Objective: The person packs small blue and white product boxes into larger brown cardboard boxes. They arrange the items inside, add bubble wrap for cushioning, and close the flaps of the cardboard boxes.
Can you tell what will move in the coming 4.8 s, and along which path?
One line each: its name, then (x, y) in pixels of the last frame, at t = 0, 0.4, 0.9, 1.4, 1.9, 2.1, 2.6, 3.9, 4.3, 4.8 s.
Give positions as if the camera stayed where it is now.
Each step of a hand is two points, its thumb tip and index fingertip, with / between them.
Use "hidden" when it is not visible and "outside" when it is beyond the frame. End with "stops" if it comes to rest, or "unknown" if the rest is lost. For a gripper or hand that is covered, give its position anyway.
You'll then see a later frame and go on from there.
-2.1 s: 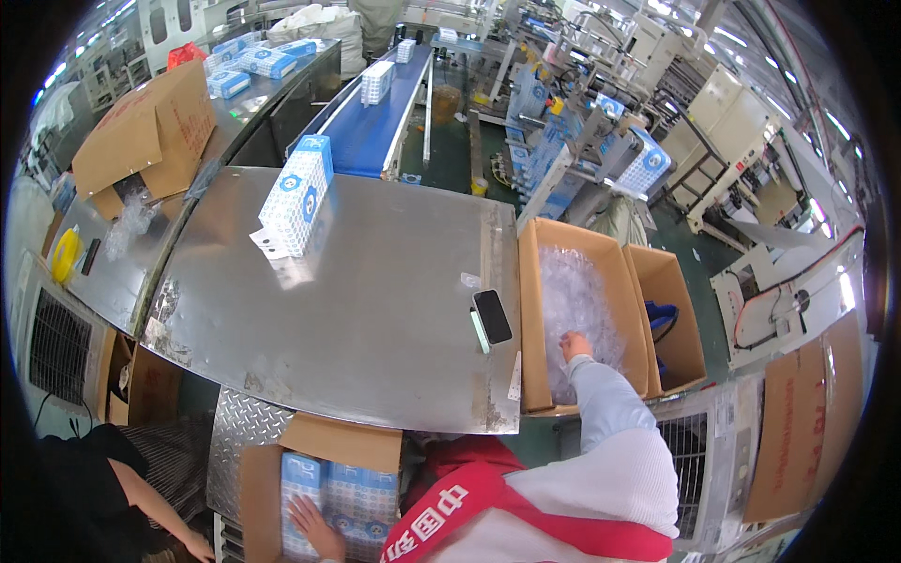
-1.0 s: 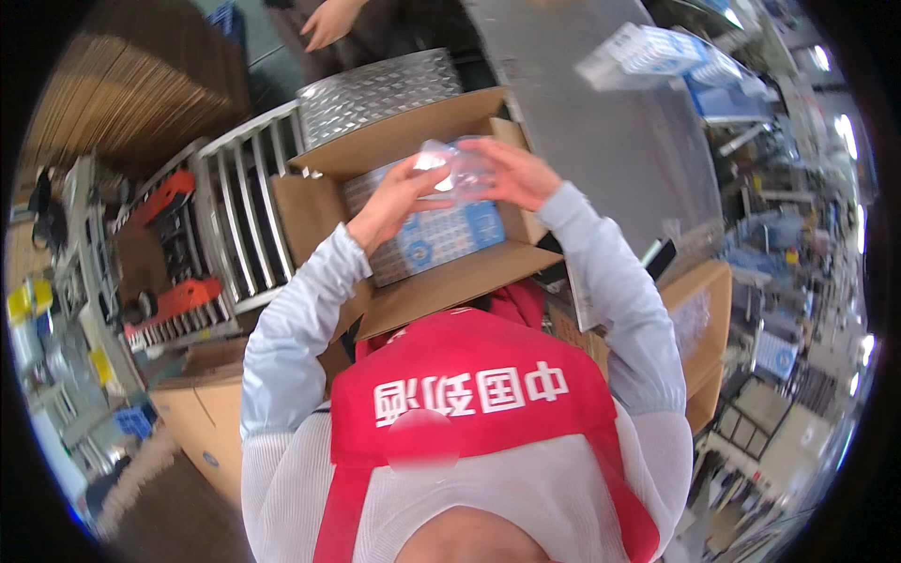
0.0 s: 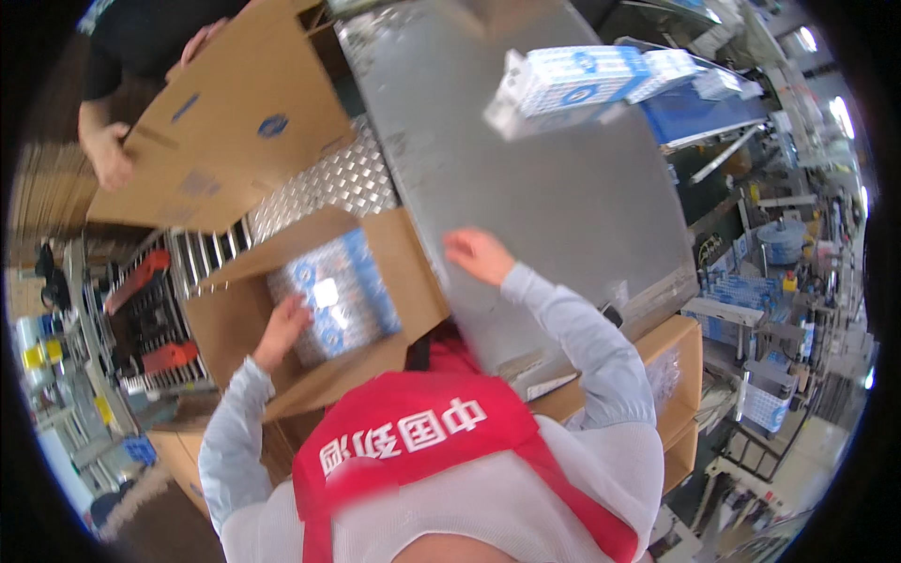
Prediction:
blue and white product pack: (570, 80) (558, 68) (502, 122) (487, 115) (463, 88) (466, 83) (482, 106) (455, 193) (241, 308) (257, 299)
blue and white product pack: (662, 73) (662, 73) (662, 73) (619, 64) (572, 107) (566, 111) (564, 119) (538, 215) (254, 385) (275, 356)
blue and white product pack: (718, 84) (718, 84) (718, 84) (718, 84) (718, 84) (718, 84) (630, 110) (609, 246) (229, 456) (223, 467)
left hand: (302, 314)/(301, 301) (389, 244)/(391, 225) (461, 159)/(467, 107) (460, 149)/(457, 103) (454, 129)/(439, 90) (456, 131)/(440, 92) (484, 143)/(449, 97) (440, 246)/(438, 215) (225, 294)/(226, 281) (214, 314)/(193, 291)
right hand: (446, 254)/(443, 234) (512, 74)/(507, 52) (523, 49)/(534, 26) (539, 90)/(555, 70) (480, 151)/(483, 116) (516, 65)/(532, 47) (573, 101)/(578, 92) (554, 290)/(553, 263) (440, 363)/(443, 352) (309, 313)/(305, 260)

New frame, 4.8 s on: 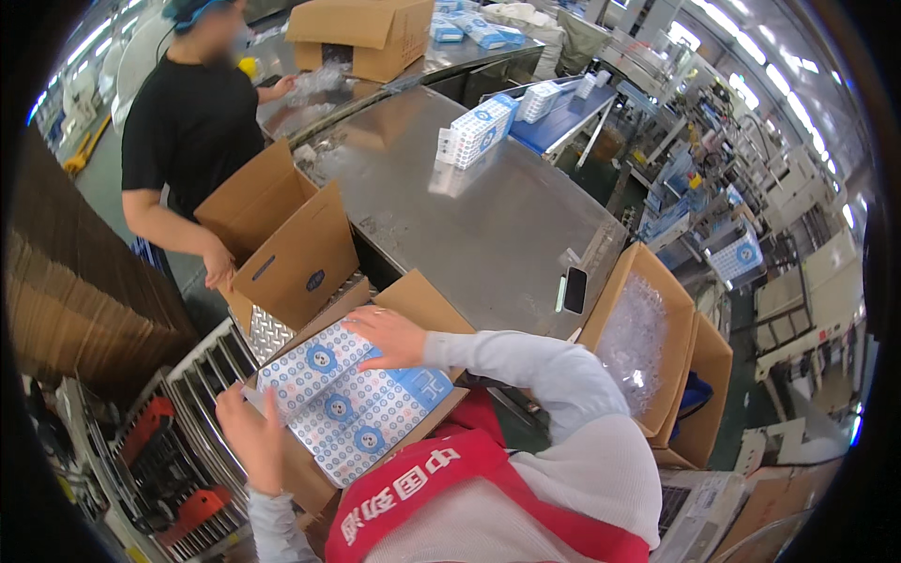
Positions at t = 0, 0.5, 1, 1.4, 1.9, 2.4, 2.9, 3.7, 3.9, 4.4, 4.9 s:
brown cardboard box: (359, 394) (359, 394) (359, 394) (343, 397) (333, 397) (340, 387) (164, 457) (165, 514) (165, 514) (165, 514) hidden
blue and white product pack: (317, 366) (285, 359) (318, 356) (312, 369) (316, 358) hidden hidden hidden hidden hidden hidden
blue and white product pack: (359, 398) (359, 398) (344, 391) (342, 400) (343, 379) hidden hidden hidden hidden hidden hidden
blue and white product pack: (387, 429) (387, 429) (366, 416) (371, 431) hidden hidden hidden hidden hidden hidden hidden
brown cardboard box: hidden hidden outside outside outside outside outside outside outside outside (286, 463)
left hand: (275, 399)/(246, 387) (239, 394)/(234, 392) (324, 414)/(300, 385) (302, 489)/(251, 471) (357, 428)/(291, 392) (317, 380)/(277, 389) (187, 423)/(164, 428) (369, 550)/(327, 559) (332, 537)/(294, 536) outside (140, 555)/(137, 538)
right hand: (363, 369)/(345, 324) (309, 372)/(282, 333) (386, 383)/(371, 353) (431, 326)/(431, 294) (370, 368)/(340, 347) (424, 288)/(417, 302) (212, 375)/(224, 363) (422, 352)/(416, 349) (470, 316)/(466, 314) (433, 356)/(428, 350) (424, 376)/(426, 352)

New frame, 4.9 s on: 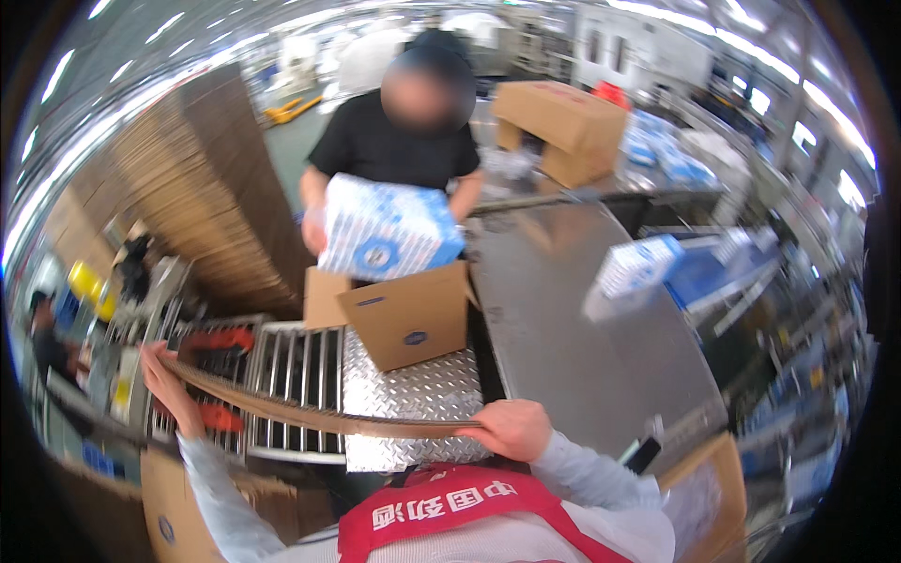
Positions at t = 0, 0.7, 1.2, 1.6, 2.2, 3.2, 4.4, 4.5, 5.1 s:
brown cardboard box: (317, 415) (361, 366) (416, 356) (385, 348) (400, 374) (311, 392) (452, 406) (455, 403) (448, 395)
left hand: (149, 350)/(161, 344) (285, 342)/(286, 302) (272, 318)/(276, 298) (266, 279)/(269, 268) (373, 435)/(351, 377) (218, 346)/(234, 352) (363, 402)/(361, 396) (368, 400)/(365, 393) outside/(521, 280)
right hand: (462, 435)/(478, 421) (426, 346)/(444, 293) (542, 370)/(556, 357) (507, 353)/(498, 358) (427, 322)/(489, 295) (390, 395)/(391, 388) (528, 402)/(540, 378) (529, 403)/(542, 382) (505, 412)/(518, 393)

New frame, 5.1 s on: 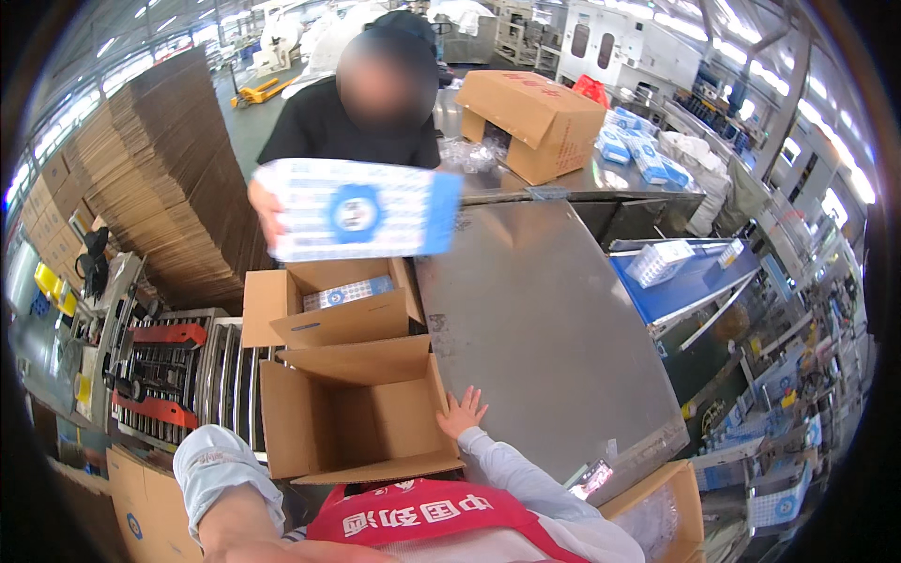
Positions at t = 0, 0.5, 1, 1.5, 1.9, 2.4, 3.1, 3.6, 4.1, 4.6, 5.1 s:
blue and white product pack: (659, 262) (659, 262) (624, 249) (624, 262) (619, 299) (643, 271) (583, 259) (566, 261) (591, 259) (590, 257) (614, 274)
blue and white product pack with yellow tape: (731, 253) (731, 253) (731, 253) (731, 253) (731, 253) (731, 253) (643, 218) (611, 273) (623, 82) hidden hidden
right hand: (438, 414)/(452, 394) (422, 402)/(445, 381) (533, 278)/(536, 259) (555, 293)/(556, 287) (498, 349)/(495, 328) (512, 313)/(512, 301) (572, 259)/(584, 250) (636, 322)/(619, 310) (593, 103)/(589, 94) (570, 310)/(573, 300) (542, 353)/(557, 340)

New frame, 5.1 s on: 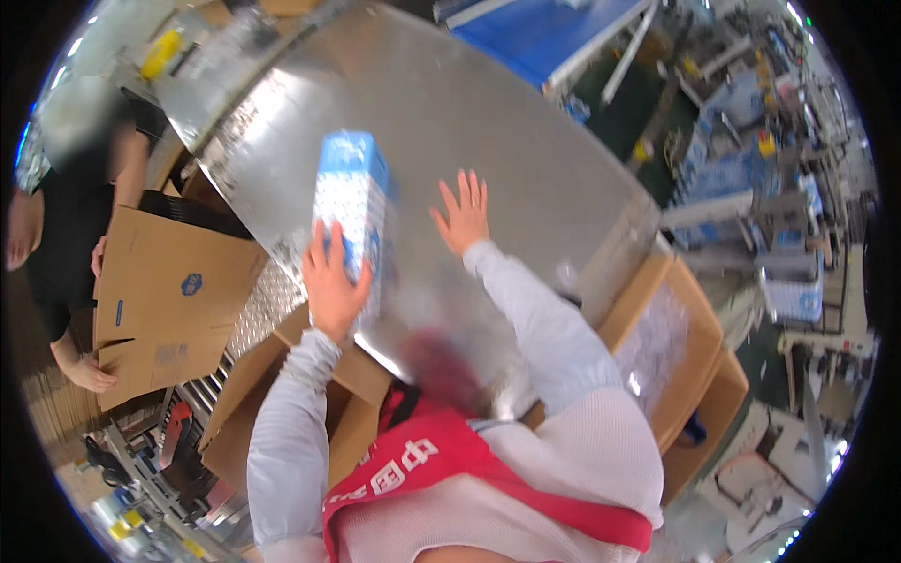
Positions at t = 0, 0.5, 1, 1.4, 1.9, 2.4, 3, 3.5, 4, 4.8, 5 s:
blue and white product pack: (349, 218) (349, 227) (349, 237) (349, 237) (339, 230) (299, 364) (316, 465) (363, 418) (343, 414) stops
blue and white product pack: outside outside outside outside outside (406, 68) (204, 401) (324, 408) (320, 400) stops
blue and white product pack: hidden hidden hidden hidden hidden (273, 186) (273, 186) (273, 186) (415, 59) (289, 506) (254, 484)
right hand: (432, 211)/(441, 183) (428, 203)/(433, 178) (438, 217)/(444, 191) (558, 262)/(565, 248) (610, 295)/(619, 272) (381, 98)/(376, 41) (276, 369)/(252, 315) (353, 388)/(325, 383) (387, 107)/(381, 92) (594, 385)/(621, 371) (590, 381)/(600, 371)

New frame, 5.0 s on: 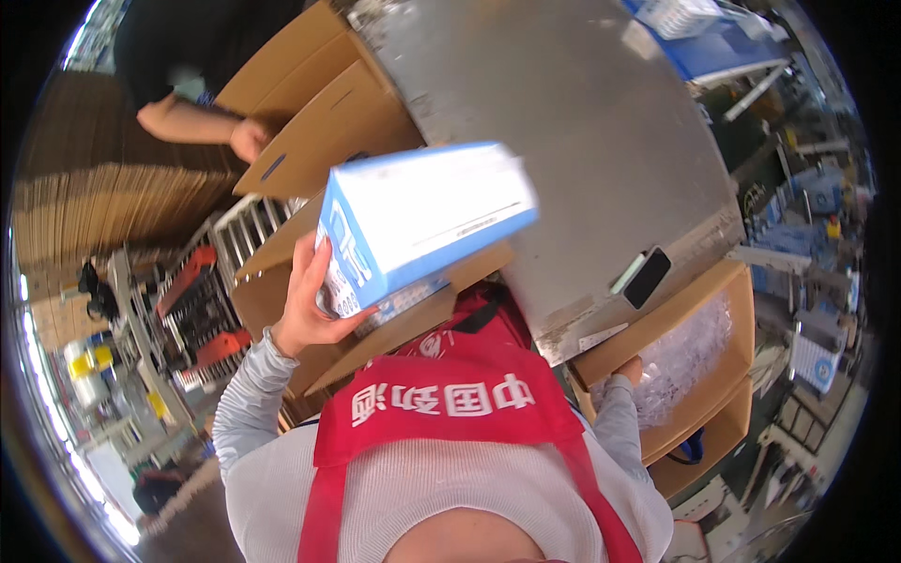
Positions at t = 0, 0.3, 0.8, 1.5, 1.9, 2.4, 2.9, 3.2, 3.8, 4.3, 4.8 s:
blue and white product pack: (422, 225) (305, 270) (323, 246) (335, 249) stops
small clear plastic packets: hidden hidden hidden (493, 243) (365, 268) hidden hidden hidden hidden hidden hidden
blue and white product pack: (679, 14) (679, 14) (679, 14) (679, 14) (679, 14) (679, 14) (570, 35) (505, 65) (471, 96) (449, 114) (455, 118)
blue and white product pack: (664, 12) (664, 12) (664, 12) (664, 12) (664, 12) (664, 12) (664, 12) (664, 12) (616, 49) (570, 108) (581, 102)
blue and white product pack: hidden hidden hidden hidden hidden hidden (737, 6) (737, 6) (737, 6) (737, 6) (657, 32)
left hand: (371, 309)/(336, 238) (331, 280)/(342, 251) (368, 284)/(361, 226) (355, 296)/(346, 246) (350, 308)/(347, 255) (350, 304)/(345, 259) (400, 206)/(405, 194) (519, 130)/(514, 82) (543, 110)/(530, 67) (533, 135)/(530, 96) (537, 132)/(500, 82)
right hand: (620, 358)/(630, 354) (639, 361)/(645, 359) (628, 377)/(631, 382) (434, 294)/(433, 272) (347, 255)/(364, 242) (720, 315)/(721, 315) (584, 67)/(581, 26) (536, 75)/(506, 52) (573, 73)/(579, 58) (535, 62)/(538, 36) (612, 24)/(623, 19)

